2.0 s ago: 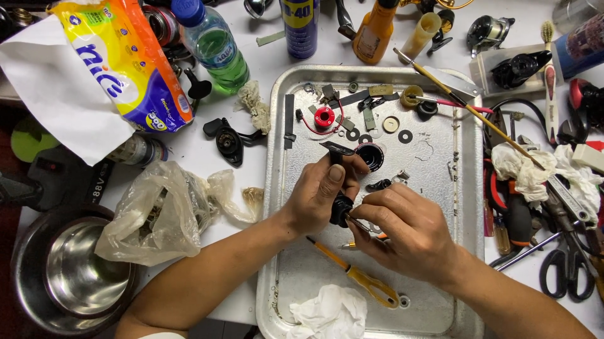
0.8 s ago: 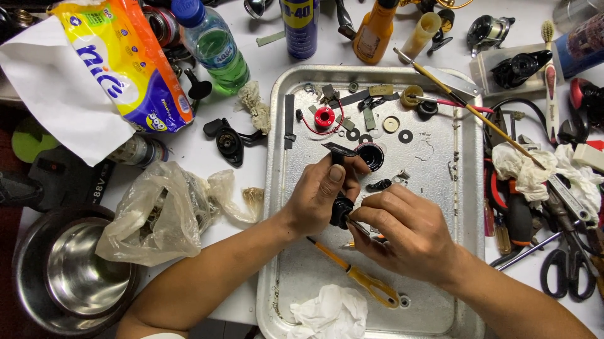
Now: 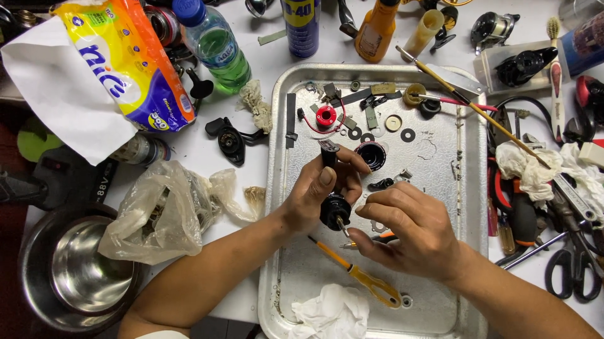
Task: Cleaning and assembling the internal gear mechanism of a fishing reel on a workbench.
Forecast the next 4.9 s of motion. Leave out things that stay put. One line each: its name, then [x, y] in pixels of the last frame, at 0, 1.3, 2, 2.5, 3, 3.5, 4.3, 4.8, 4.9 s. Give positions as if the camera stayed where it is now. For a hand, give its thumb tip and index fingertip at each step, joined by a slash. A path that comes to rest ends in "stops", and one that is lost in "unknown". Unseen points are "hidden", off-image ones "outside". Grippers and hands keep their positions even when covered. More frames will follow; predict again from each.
black fishing reel body: [334, 205] [345, 206] [344, 198] [346, 199] [347, 201] [347, 201] [326, 186] [310, 193] [308, 196]
crumpled white tissue: [330, 313] [330, 313] [330, 313] [330, 313] [330, 313] [330, 313] [330, 313] [304, 323] [303, 326]
left hand: [331, 174]/[365, 172] [343, 174]/[372, 165] [344, 172]/[355, 154] [349, 175]/[344, 172] [352, 178]/[344, 177] [351, 176]/[350, 170] [321, 146]/[351, 145] [292, 143]/[356, 154] [288, 144]/[354, 155]
right hand: [347, 231]/[363, 211] [349, 230]/[357, 199] [357, 205]/[362, 199] [360, 205]/[363, 199] [355, 206]/[368, 204] [359, 206]/[363, 202] [372, 259]/[389, 218] [323, 312]/[323, 312] [318, 316]/[322, 316]

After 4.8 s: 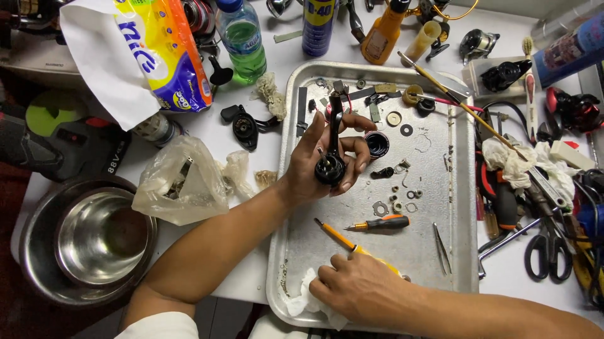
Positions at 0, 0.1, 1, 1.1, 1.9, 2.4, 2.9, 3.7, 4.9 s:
black fishing reel body: [330, 163] [330, 165] [349, 173] [351, 172] [349, 165] [338, 156] [347, 162] [368, 204] [366, 206]
small black and orange screwdriver: [381, 223] [381, 223] [381, 223] [381, 223] [379, 224] [380, 246] stops
crumpled white tissue: [311, 298] [311, 299] [321, 290] stops
left hand: [319, 115]/[373, 130] [316, 115]/[371, 130] [356, 140]/[377, 141] [357, 141]/[375, 141] [351, 126]/[374, 138] [326, 110]/[363, 126] [340, 123]/[369, 134] [400, 208]/[408, 196] [396, 213]/[406, 202]
right hand: [329, 288]/[329, 287] [325, 290]/[329, 290] [434, 173]/[433, 172] [441, 165]/[441, 162] [399, 216]/[411, 218] [412, 209]/[413, 193] [401, 213]/[408, 202] [407, 208]/[416, 195] [403, 208]/[411, 194]

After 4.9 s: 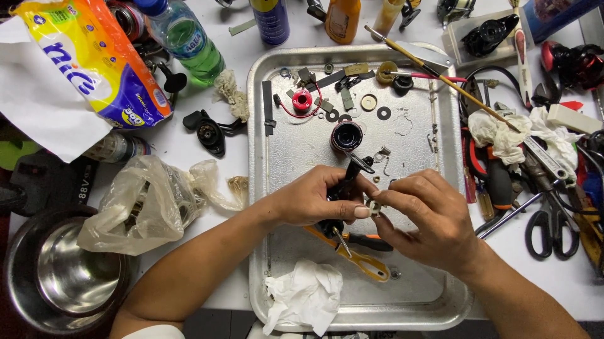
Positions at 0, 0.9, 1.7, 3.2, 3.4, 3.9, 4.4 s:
black fishing reel body: [334, 209] [332, 216] [335, 216] [321, 207] stops
left hand: [365, 214]/[377, 200] [362, 207]/[375, 209] [362, 199]/[383, 206] [343, 157]/[362, 203] [344, 158]/[361, 202] [345, 160]/[359, 210] [343, 160]/[364, 205]
right hand: [372, 208]/[377, 195] [375, 218]/[373, 190] [374, 219]/[381, 198] [330, 229]/[328, 211] [334, 225]/[325, 208] [336, 218]/[326, 208] [340, 221]/[327, 210]

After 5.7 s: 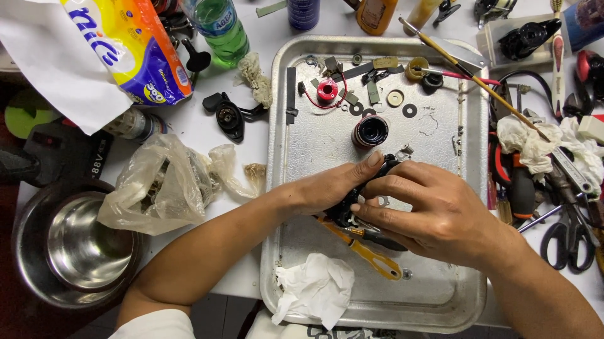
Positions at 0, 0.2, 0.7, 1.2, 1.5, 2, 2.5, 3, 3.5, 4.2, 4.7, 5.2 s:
left hand: [378, 156]/[385, 205] [378, 156]/[377, 208] [379, 157]/[375, 213] [379, 158]/[372, 216] [378, 159]/[374, 214] [382, 160]/[379, 207] [384, 163]/[369, 210] [376, 153]/[395, 198] [371, 152]/[401, 193] [370, 154]/[410, 186] [368, 164]/[406, 180] [355, 159]/[395, 170]
right hand: [369, 219]/[357, 208] [368, 216]/[355, 211] [369, 220]/[355, 211] [364, 218]/[355, 211] [369, 220]/[356, 210] [370, 221]/[356, 213] [369, 220]/[356, 212] [369, 219]/[364, 204] [370, 219]/[369, 205] [369, 221]/[369, 210] [374, 216]/[375, 206] [367, 217]/[369, 217]

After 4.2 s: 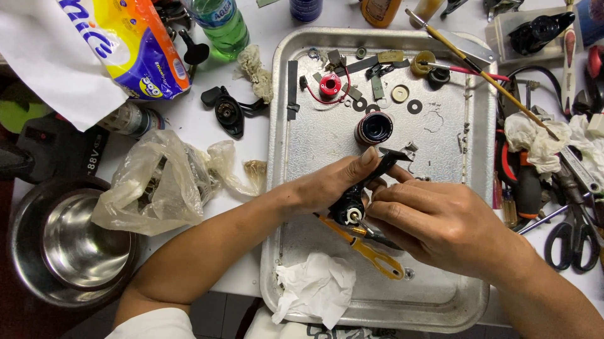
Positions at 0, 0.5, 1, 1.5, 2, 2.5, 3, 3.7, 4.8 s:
black fishing reel body: [350, 204] [353, 203] [350, 198] [350, 193] [346, 182] [313, 148] [305, 135] [310, 141] [310, 139]
small whitish ring bushing: [354, 216] [354, 216] [352, 209] [352, 203] [350, 193] [311, 152] [304, 140] [310, 147] [311, 143]
left hand: [374, 153]/[414, 185] [372, 164]/[411, 180] [359, 158]/[400, 169] [350, 169]/[386, 163] [343, 144]/[382, 154] [281, 91]/[338, 108] [271, 81]/[326, 97] [276, 87]/[334, 105] [274, 83]/[332, 103]
right hand: [373, 222]/[373, 211] [377, 217]/[378, 207] [370, 217]/[371, 217] [351, 226]/[373, 216] [361, 208]/[374, 201] [422, 156]/[409, 139] [418, 159]/[425, 155] [438, 156]/[444, 151] [418, 186]/[421, 176]

